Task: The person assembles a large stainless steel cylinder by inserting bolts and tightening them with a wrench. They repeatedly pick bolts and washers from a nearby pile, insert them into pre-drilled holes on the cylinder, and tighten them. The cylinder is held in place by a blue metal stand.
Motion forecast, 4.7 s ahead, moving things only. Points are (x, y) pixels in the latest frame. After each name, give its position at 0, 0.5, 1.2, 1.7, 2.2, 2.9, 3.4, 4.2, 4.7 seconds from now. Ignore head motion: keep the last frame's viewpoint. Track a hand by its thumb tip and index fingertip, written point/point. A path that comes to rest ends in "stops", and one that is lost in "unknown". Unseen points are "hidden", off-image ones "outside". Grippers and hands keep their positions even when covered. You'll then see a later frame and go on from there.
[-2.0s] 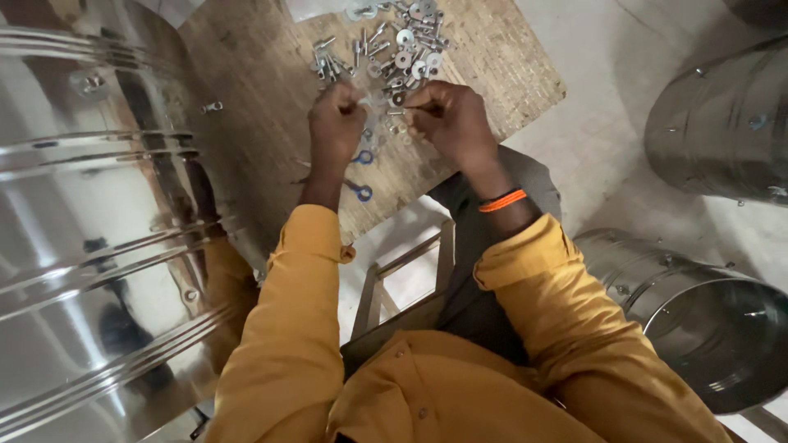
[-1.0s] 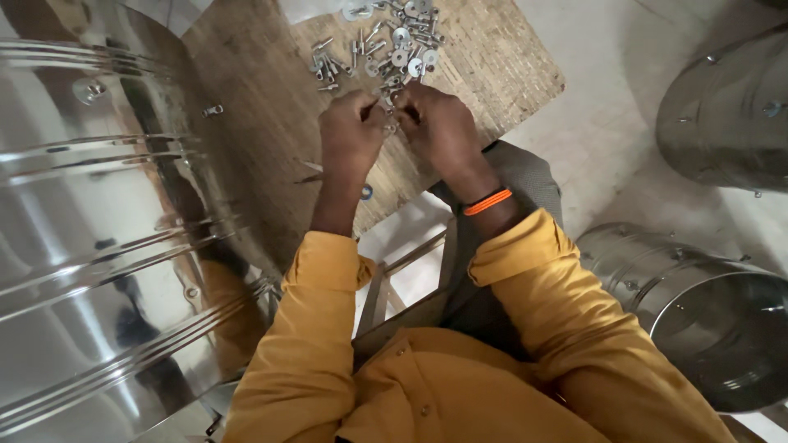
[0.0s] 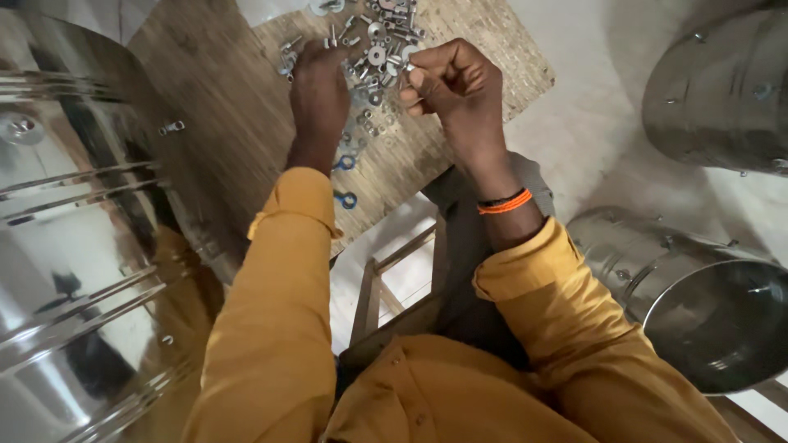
steel bolt: (409, 68) (411, 65) (365, 169) (169, 321) (138, 354) (145, 353) (152, 336) (141, 359) (138, 361)
small translucent washer: (406, 66) (406, 63) (267, 214) (167, 323) (134, 357) (140, 355) (147, 339) hidden hidden
left hand: (335, 74)/(346, 51) (340, 69)/(337, 56) (379, 338)/(379, 334) (219, 356)/(212, 342) (181, 314)/(179, 295) (184, 306)/(192, 291) (157, 332)/(171, 319) (150, 361)/(128, 345) (147, 348)/(136, 325)
right hand: (416, 72)/(419, 66) (418, 69)/(420, 65) (370, 172)/(366, 165) (187, 321)/(181, 311) (152, 355)/(139, 347) (150, 355)/(139, 346) (157, 344)/(155, 329) (147, 371)/(152, 349) (138, 365)/(157, 343)

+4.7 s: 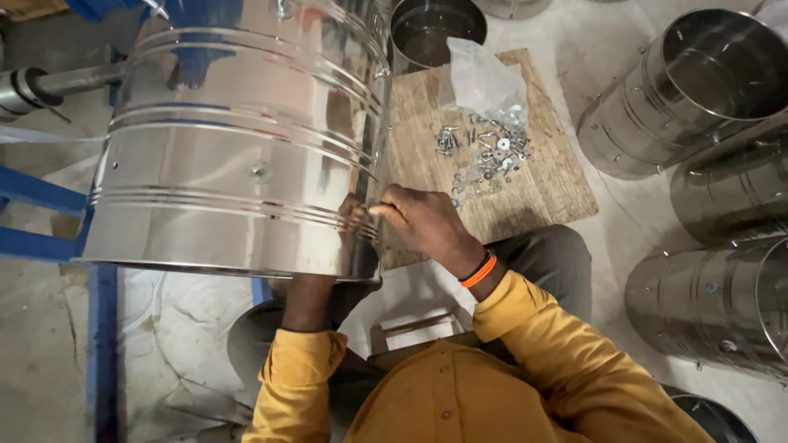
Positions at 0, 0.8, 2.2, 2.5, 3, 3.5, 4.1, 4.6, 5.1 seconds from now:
right hand: (372, 211)/(393, 205) (372, 210)/(391, 204) (373, 212)/(393, 205) (375, 211)/(394, 207) (380, 220)/(386, 204) (374, 208)/(383, 220) (373, 205)/(383, 215) (375, 205)/(381, 215) (389, 207)/(382, 201)

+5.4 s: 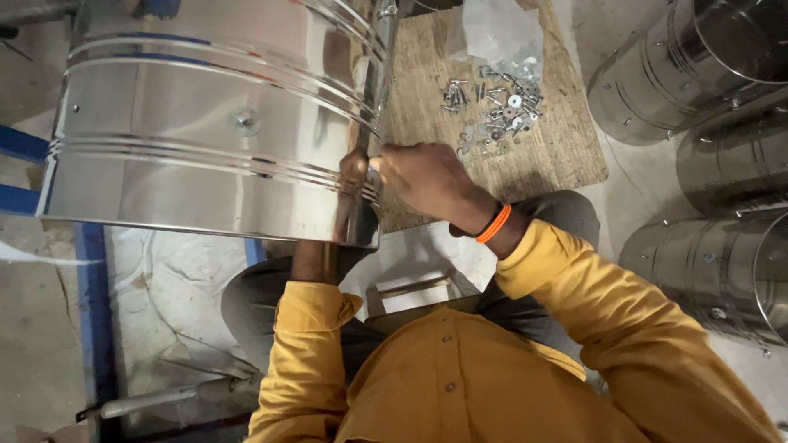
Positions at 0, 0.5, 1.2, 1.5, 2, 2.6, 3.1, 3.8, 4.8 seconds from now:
large stainless steel cylinder: (222, 107) (222, 107) (222, 107) (222, 107) (235, 98) (233, 114) (241, 120) (278, 116) (278, 116)
left hand: (353, 161)/(365, 151) (354, 164)/(365, 151) (353, 159)/(362, 144) (348, 167)/(357, 158) (389, 235)/(373, 209) (312, 239)/(296, 214) (263, 243)/(254, 225) (266, 292)/(247, 274) (252, 293)/(227, 280)
right hand: (385, 161)/(389, 161) (401, 170)/(394, 156) (374, 164)/(393, 183) (395, 160)/(395, 178) (475, 249)/(458, 213) (506, 195)/(501, 170) (506, 193)/(506, 175) (504, 174)/(499, 157) (541, 124)/(538, 118)

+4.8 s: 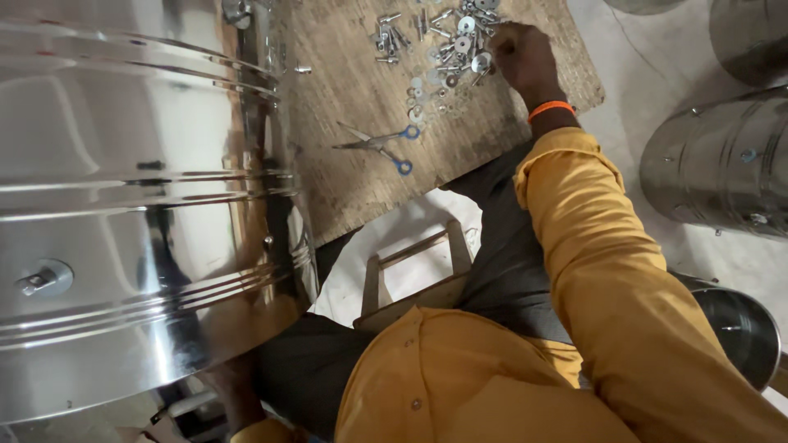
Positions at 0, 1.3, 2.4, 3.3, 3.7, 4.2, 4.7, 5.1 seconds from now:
steel bolt: hidden hidden hidden hidden (513, 49) (424, 173) (402, 178) (403, 170)
round metal washer: (483, 62) (406, 240) (389, 263) (384, 263) (388, 262) (381, 208) (387, 175) (391, 172)
left hand: (224, 334)/(196, 329) (393, 282)/(384, 266) (386, 266)/(389, 265) (380, 260)/(389, 254) (384, 262)/(393, 255) (384, 212)/(382, 213) (390, 178)/(389, 185) (394, 179)/(396, 180)
right hand: (499, 51)/(494, 44) (408, 235)/(408, 232) (486, 84)/(487, 77) (470, 84)/(462, 71) (511, 56)/(509, 40) (429, 170)/(420, 154) (415, 176)/(409, 173) (418, 172)/(413, 168)

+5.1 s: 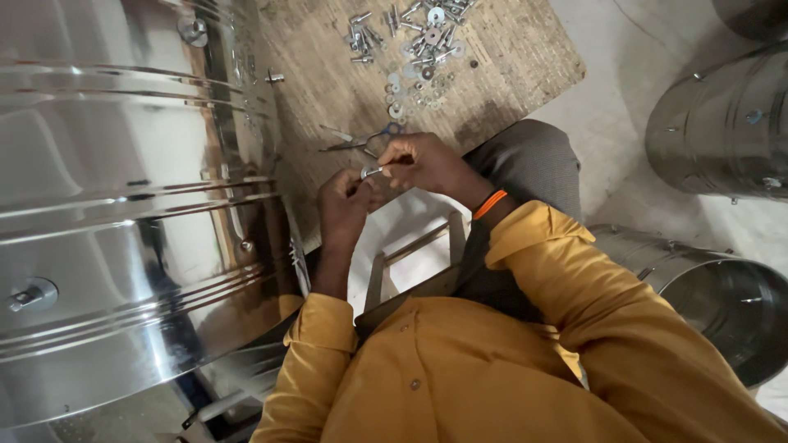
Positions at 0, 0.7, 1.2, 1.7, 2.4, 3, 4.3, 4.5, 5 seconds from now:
steel bolt: (373, 171) (379, 156) (388, 142) (471, 45) (548, 1) outside (484, 8) (453, 55) (340, 181)
round metal washer: (364, 174) (382, 156) (395, 143) (475, 44) (548, 2) hidden (484, 8) (453, 55) (340, 181)
left hand: (368, 180)/(371, 181) (375, 163)/(372, 150) (392, 153)/(387, 135) (401, 132)/(397, 115) (421, 97)/(422, 78) (386, 85)/(387, 68) (452, 164)/(451, 162) (412, 254)/(412, 252) (294, 310)/(300, 302)
right hand: (388, 171)/(383, 167) (394, 157)/(389, 152) (402, 140)/(395, 125) (486, 58)/(480, 40) (557, 12)/(554, 5) (562, 3)/(557, 0) (495, 20)/(490, 2) (461, 66)/(459, 54) (356, 180)/(345, 172)

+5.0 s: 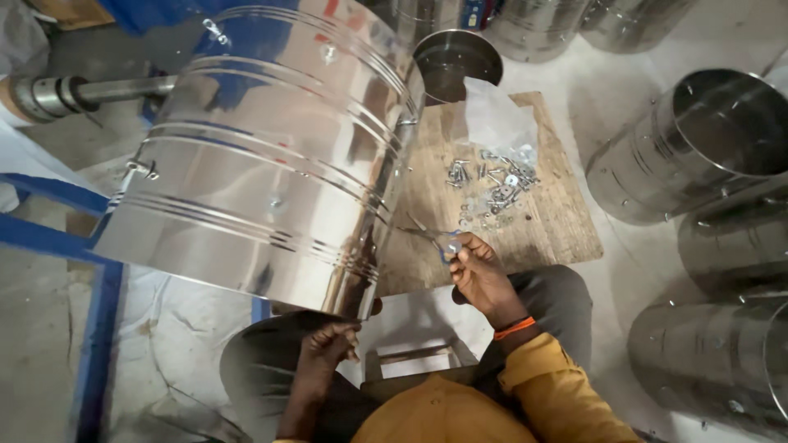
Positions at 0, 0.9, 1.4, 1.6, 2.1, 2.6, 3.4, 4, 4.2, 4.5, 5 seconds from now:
steel bolt: (452, 249) (380, 238) (373, 236) (374, 234) (373, 234) (370, 233) (378, 236) (374, 235) (376, 233) (374, 235) (380, 242)
round metal washer: (452, 249) (371, 237) (365, 235) (368, 233) (368, 234) (366, 232) hidden hidden hidden hidden hidden
left hand: (351, 336)/(357, 332) (314, 292)/(315, 285) (354, 243)/(352, 231) (358, 238)/(356, 225) (357, 237)/(355, 223) (356, 237)/(355, 221) (354, 235)/(353, 217) (359, 235)/(357, 215) (363, 236)/(361, 214) (359, 251)/(356, 224) (365, 252)/(357, 229)
right hand: (465, 253)/(458, 244) (398, 241)/(397, 235) (382, 242)/(382, 232) (379, 240)/(377, 229) (375, 237)/(375, 226) (379, 241)/(381, 229) (382, 244)/(390, 233) (385, 240)/(387, 231) (380, 236)/(389, 241) (376, 236)/(389, 244) (379, 243)/(394, 251)

